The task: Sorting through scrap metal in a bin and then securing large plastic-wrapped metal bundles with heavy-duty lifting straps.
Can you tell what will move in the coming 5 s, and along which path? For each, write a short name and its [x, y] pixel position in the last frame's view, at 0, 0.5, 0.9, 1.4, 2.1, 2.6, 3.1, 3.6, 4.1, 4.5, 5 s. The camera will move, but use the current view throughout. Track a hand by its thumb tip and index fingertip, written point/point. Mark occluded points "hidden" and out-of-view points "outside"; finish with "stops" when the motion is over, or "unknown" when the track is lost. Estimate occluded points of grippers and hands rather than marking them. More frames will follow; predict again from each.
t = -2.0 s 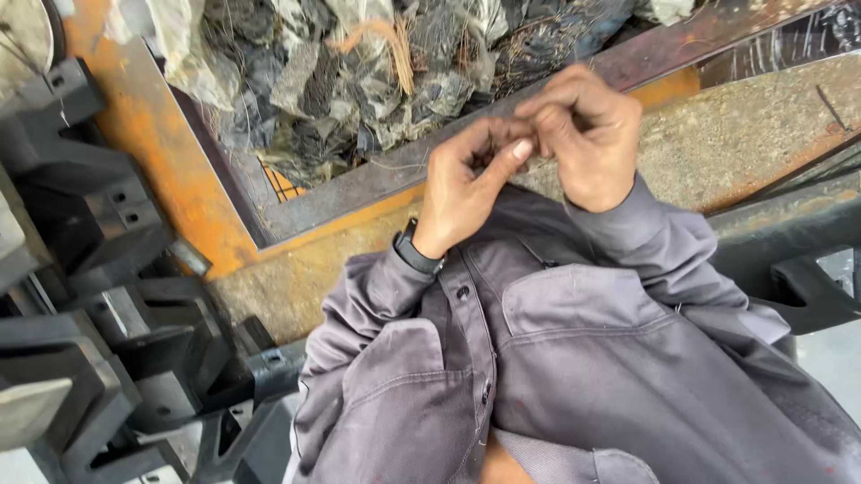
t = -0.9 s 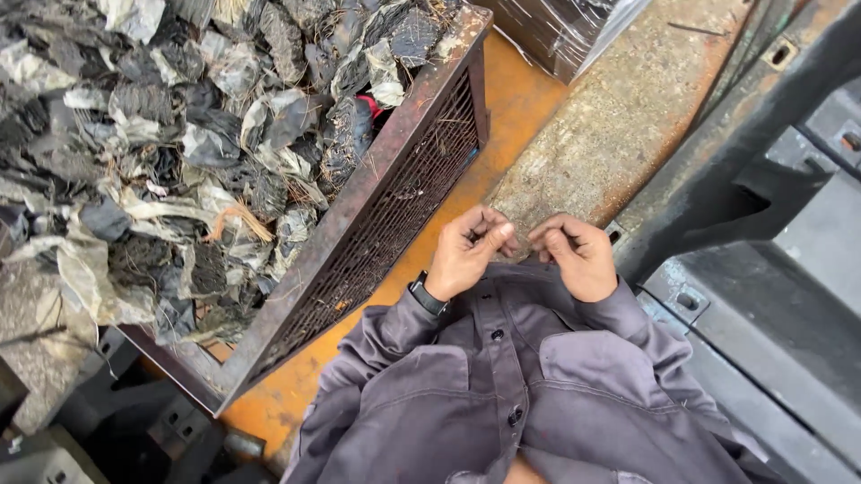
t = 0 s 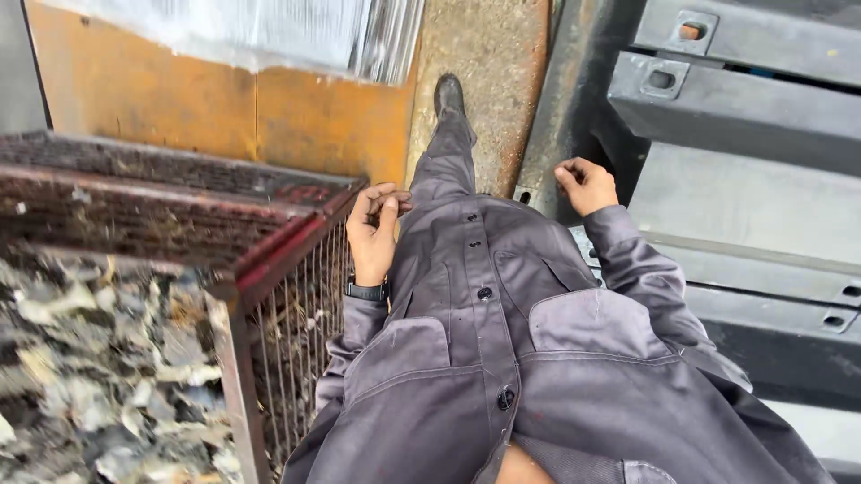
left hand: [391, 195]/[397, 187] outside outside unknown
right hand: [558, 169]/[557, 170] [603, 141]/[599, 149] outside outside outside unknown

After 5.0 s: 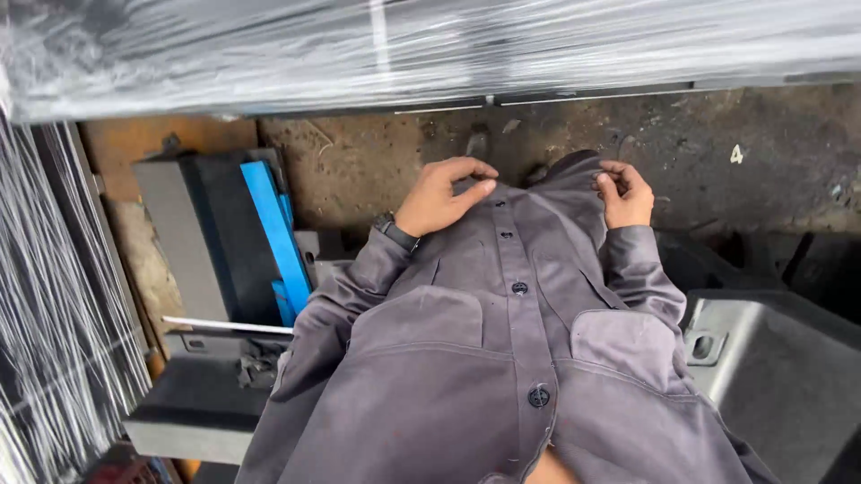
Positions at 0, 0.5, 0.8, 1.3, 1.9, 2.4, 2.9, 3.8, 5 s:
left hand: [488, 186]/[490, 174] [511, 236]/[503, 222] [529, 277]/[523, 267] outside outside outside outside [609, 35]/[623, 18] [628, 47]/outside
right hand: [599, 179]/[600, 168] [607, 28]/[599, 20] [574, 37]/[563, 25] [572, 43]/[568, 34] [606, 51]/[593, 32] [582, 78]/[576, 40] [609, 108]/[597, 90] [555, 244]/[559, 242] [590, 133]/[593, 134]

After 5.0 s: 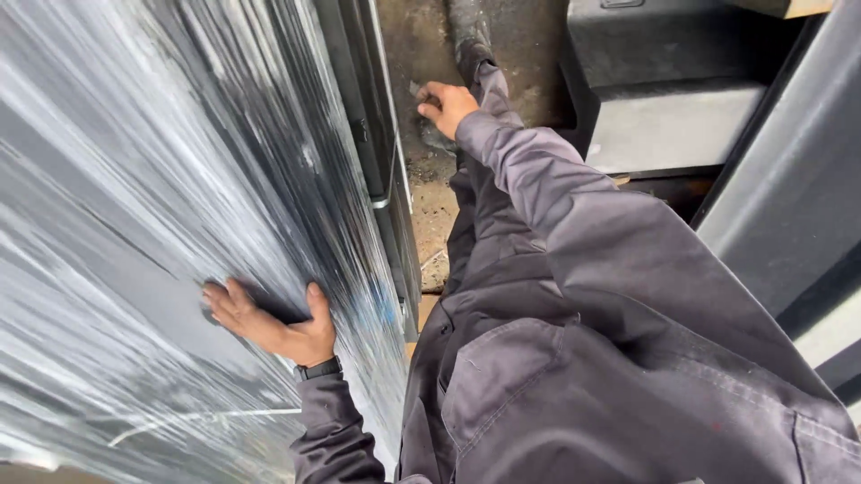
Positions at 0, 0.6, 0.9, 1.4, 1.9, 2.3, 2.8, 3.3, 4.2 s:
right hand: [420, 108]/[422, 98] [379, 57]/[380, 48] [369, 54]/[371, 40] [378, 51]/[383, 36] [435, 126]/[443, 114] [434, 100]/[445, 82] [418, 118]/[422, 95] [431, 146]/[436, 128] [443, 163]/[445, 148]

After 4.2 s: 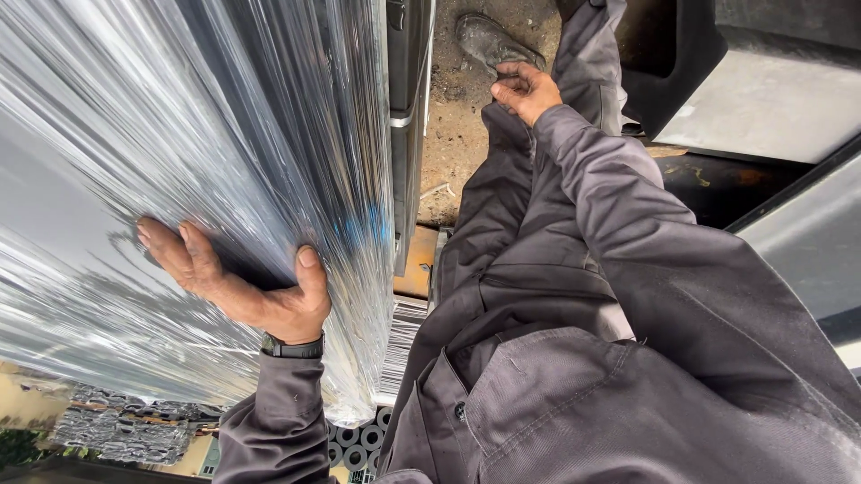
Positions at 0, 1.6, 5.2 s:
right hand: [493, 89]/[498, 67] outside unknown

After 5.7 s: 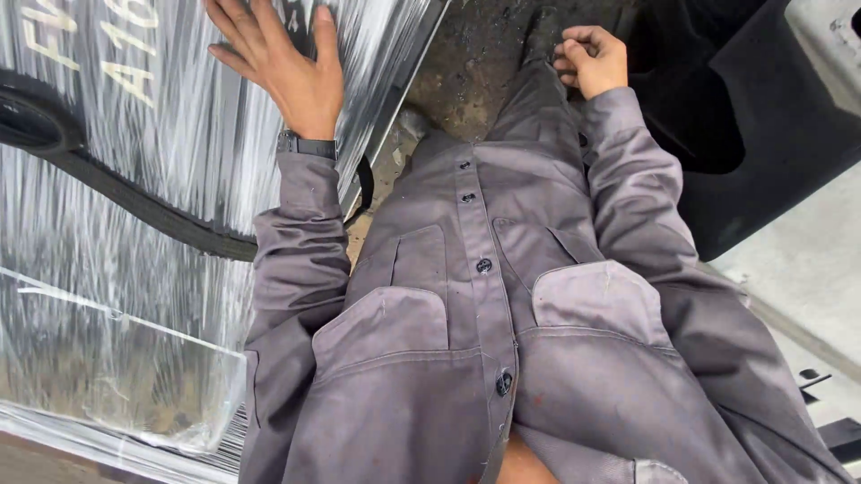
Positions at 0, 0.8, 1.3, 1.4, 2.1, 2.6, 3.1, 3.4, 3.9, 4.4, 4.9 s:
left hand: [323, 21]/outside outside outside [332, 5]/outside [325, 16]/outside [330, 13]/outside outside [320, 5]/outside outside stops
right hand: [568, 46]/[566, 38] outside outside [634, 1]/outside outside outside outside outside outside outside outside

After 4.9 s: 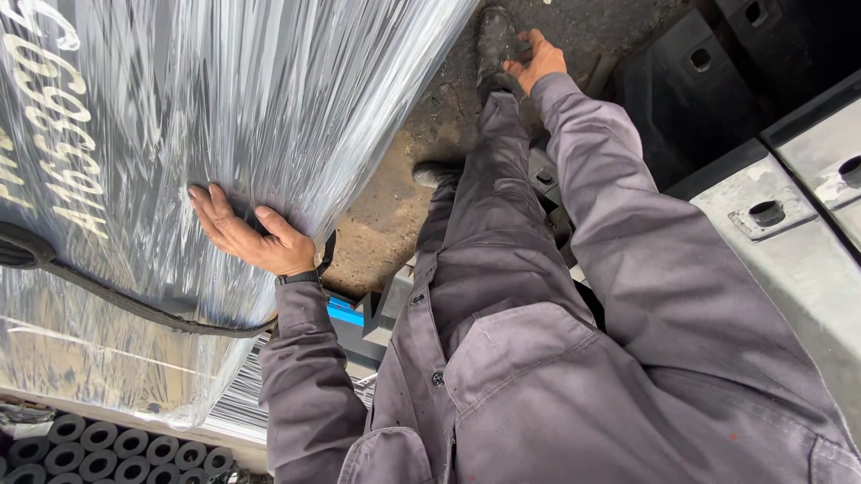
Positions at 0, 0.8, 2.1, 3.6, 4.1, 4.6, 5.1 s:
black lifting strap: hidden hidden hidden outside [740, 85] [800, 336] [830, 192]
left hand: [258, 205]/[213, 185] [260, 201]/[213, 181] [262, 198]/[212, 179] [277, 189]/[226, 173] [265, 200]/[221, 182] [507, 273]/[502, 250] [478, 476]/[539, 431]
right hand: [509, 63]/[522, 34] [521, 67]/[531, 47] [531, 79]/[529, 74] outside [778, 156]/[805, 111] [841, 426]/[780, 379] outside

